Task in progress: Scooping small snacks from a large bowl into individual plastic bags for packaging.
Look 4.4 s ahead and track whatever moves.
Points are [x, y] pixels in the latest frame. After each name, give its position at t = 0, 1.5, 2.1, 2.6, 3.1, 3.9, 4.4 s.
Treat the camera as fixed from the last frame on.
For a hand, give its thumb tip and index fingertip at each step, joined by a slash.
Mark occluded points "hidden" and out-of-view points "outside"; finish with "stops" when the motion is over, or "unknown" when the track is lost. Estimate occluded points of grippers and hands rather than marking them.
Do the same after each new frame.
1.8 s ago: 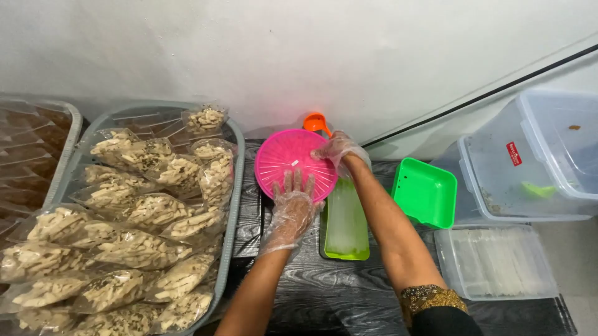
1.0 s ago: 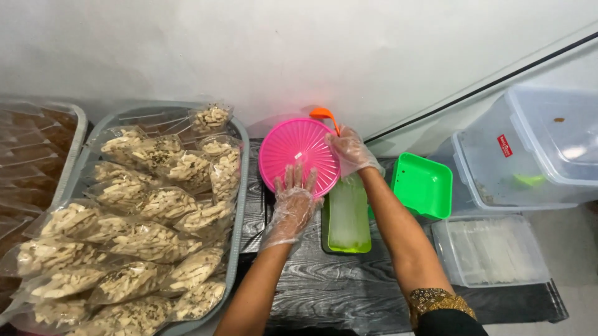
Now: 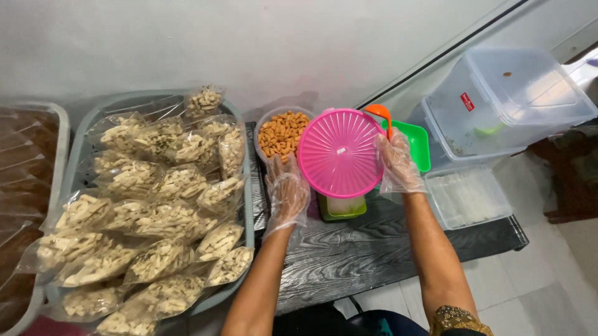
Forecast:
round pink lid: [342, 153] [318, 145] [347, 141] [370, 205] [402, 224] [412, 214] [412, 214]
orange plastic ladle: [387, 119] [326, 107] [364, 117] [372, 172] [400, 197] [392, 187] [375, 177]
clear round tub of snacks: [284, 136] [293, 120] [295, 122] [302, 136] stops
left hand: [305, 177]/[291, 155] [293, 134]/[282, 132] [282, 136]/[275, 136] [286, 138]/[282, 133] [285, 137]/[279, 132] [287, 137]/[280, 133] [285, 140]/[279, 139]
right hand: [375, 137]/[379, 142] [325, 121]/[328, 120] [358, 133]/[353, 131] [369, 184]/[369, 175] [406, 208]/[401, 206] [394, 192]/[390, 191] [377, 191]/[374, 173]

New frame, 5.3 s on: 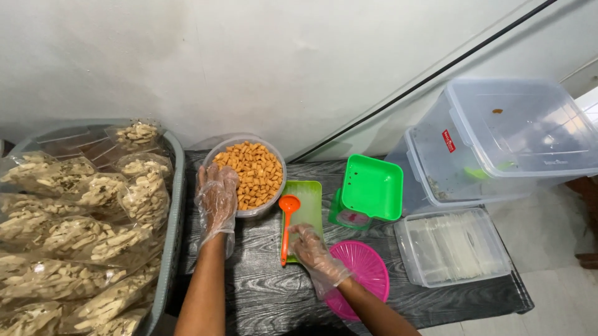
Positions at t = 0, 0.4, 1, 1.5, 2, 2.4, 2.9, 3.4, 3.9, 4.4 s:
green square weighing tray: [373, 188] [373, 188] [373, 188] [373, 188] [373, 188] [373, 188] [373, 188] [371, 187] [366, 177] [367, 178]
green kitchen scale base: [349, 216] [349, 216] [349, 216] [349, 216] [349, 216] [349, 216] [349, 216] [342, 214] [339, 205] [344, 206]
right hand: [291, 243]/[288, 230] [308, 242]/[304, 234] [356, 225]/[346, 220] [372, 206]/[358, 216] [371, 206]/[362, 214] [372, 208]/[363, 217] [356, 226]/[361, 231] [335, 209]/[353, 208] [340, 198]/[348, 191] [358, 211]/[372, 209]

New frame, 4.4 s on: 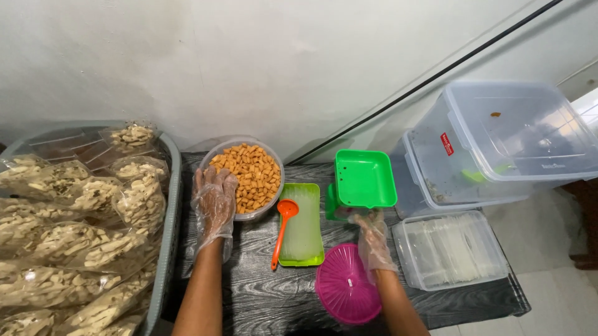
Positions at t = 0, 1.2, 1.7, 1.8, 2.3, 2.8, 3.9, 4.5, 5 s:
green square weighing tray: [365, 178] [356, 191] [264, 268] [243, 290] [214, 332] [362, 182] stops
left hand: [230, 178]/[229, 171] [231, 178]/[229, 173] [198, 279]/[229, 268] [192, 297]/[225, 288] outside/[224, 330] [308, 236]/[297, 207] [333, 178]/[322, 172] [349, 172]/[335, 175] [347, 167]/[336, 171]
right hand: [356, 212]/[370, 209] [368, 217]/[369, 209] [291, 275]/[295, 247] [267, 289]/[267, 268] [250, 307]/[242, 298] [371, 208]/[374, 212] [370, 186]/[374, 175] [368, 178]/[373, 173] [364, 175]/[374, 174]

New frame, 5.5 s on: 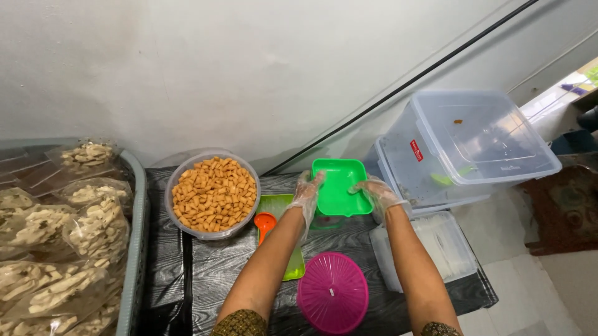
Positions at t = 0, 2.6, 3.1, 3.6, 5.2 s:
orange plastic ladle: [263, 232] [242, 270] [228, 274] [226, 269] [228, 261]
green square weighing tray: [342, 187] [331, 183] [326, 181] [301, 203] [301, 200]
green kitchen scale base: [329, 221] [329, 221] [305, 214] [291, 239] [285, 237]
lime green box of plastic bags: [279, 223] [333, 295] [333, 293] [333, 293] [349, 266]
left hand: [322, 172]/[312, 175] [238, 306]/[241, 300] [229, 307]/[230, 303] [228, 302]/[227, 298] [232, 291]/[232, 290]
right hand: [335, 190]/[353, 180] [367, 272]/[351, 273] [324, 217]/[328, 206] [338, 262]/[311, 240] [381, 246]/[384, 246]

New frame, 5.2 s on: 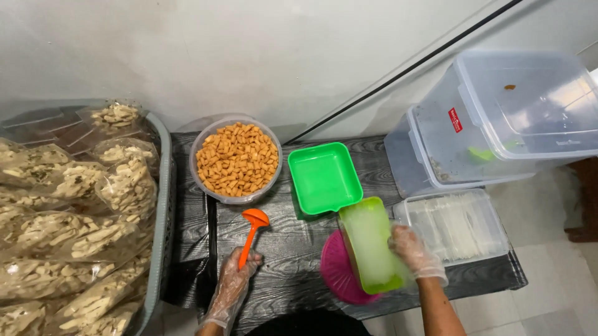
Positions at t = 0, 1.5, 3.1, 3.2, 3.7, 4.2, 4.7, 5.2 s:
orange plastic ladle: [251, 234] [227, 181] [191, 208] [192, 209] [200, 200] [205, 205] [230, 179] [233, 181]
clear round tub of snacks: [235, 160] [235, 160] [251, 162] [272, 160] [313, 156] stops
green square weighing tray: [325, 177] [324, 179] [263, 249] [263, 249] [263, 249] [248, 225] [238, 182] [239, 186]
green kitchen scale base: [308, 214] [312, 216] hidden hidden hidden hidden [255, 217] [258, 221]
lime green box of plastic bags: [372, 245] [375, 194] stops
left hand: [255, 261]/[255, 261] [243, 210]/[238, 209] [208, 241]/[206, 235] [209, 241]/[206, 236] [217, 234]/[214, 229] [209, 236]/[208, 227] [231, 213]/[226, 206] [233, 213]/[229, 206]
right hand: [407, 227]/[410, 228] [327, 213]/[321, 209] [287, 159]/[296, 155] [306, 157]/[314, 154] [354, 187]/[347, 181] [253, 266]/[258, 275] [238, 224]/[247, 229] [246, 225]/[250, 225]

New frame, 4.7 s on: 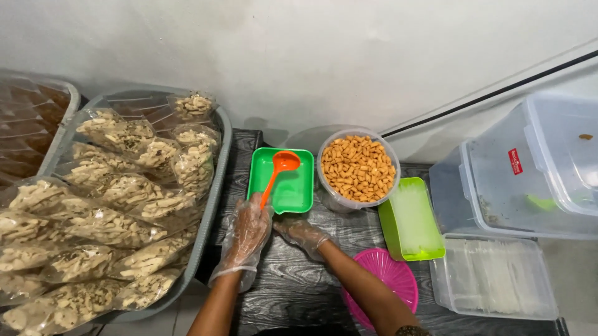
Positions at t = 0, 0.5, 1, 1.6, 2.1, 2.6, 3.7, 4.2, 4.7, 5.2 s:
round pink lid: [381, 287] [381, 287] [379, 290] [397, 300] stops
orange plastic ladle: [275, 175] [277, 178] [277, 224] [287, 266] [305, 257] [335, 252] [461, 260] [478, 261] [390, 239] [418, 226]
left hand: [269, 207]/[267, 199] [272, 207]/[270, 201] [269, 252]/[273, 251] [267, 292]/[274, 291] [287, 283]/[292, 280] [322, 281]/[324, 277] [316, 304]/[320, 291] [312, 298]/[316, 286] [298, 233]/[330, 232] [321, 252]/[321, 268]
right hand: [272, 219]/[279, 227] [281, 221]/[283, 222] [371, 265]/[375, 266] [359, 287]/[356, 269] [403, 257]/[404, 258] [402, 256]/[407, 251] [443, 264]/[458, 271] [460, 268]/[465, 274] [390, 244]/[373, 233] [401, 236]/[403, 231]

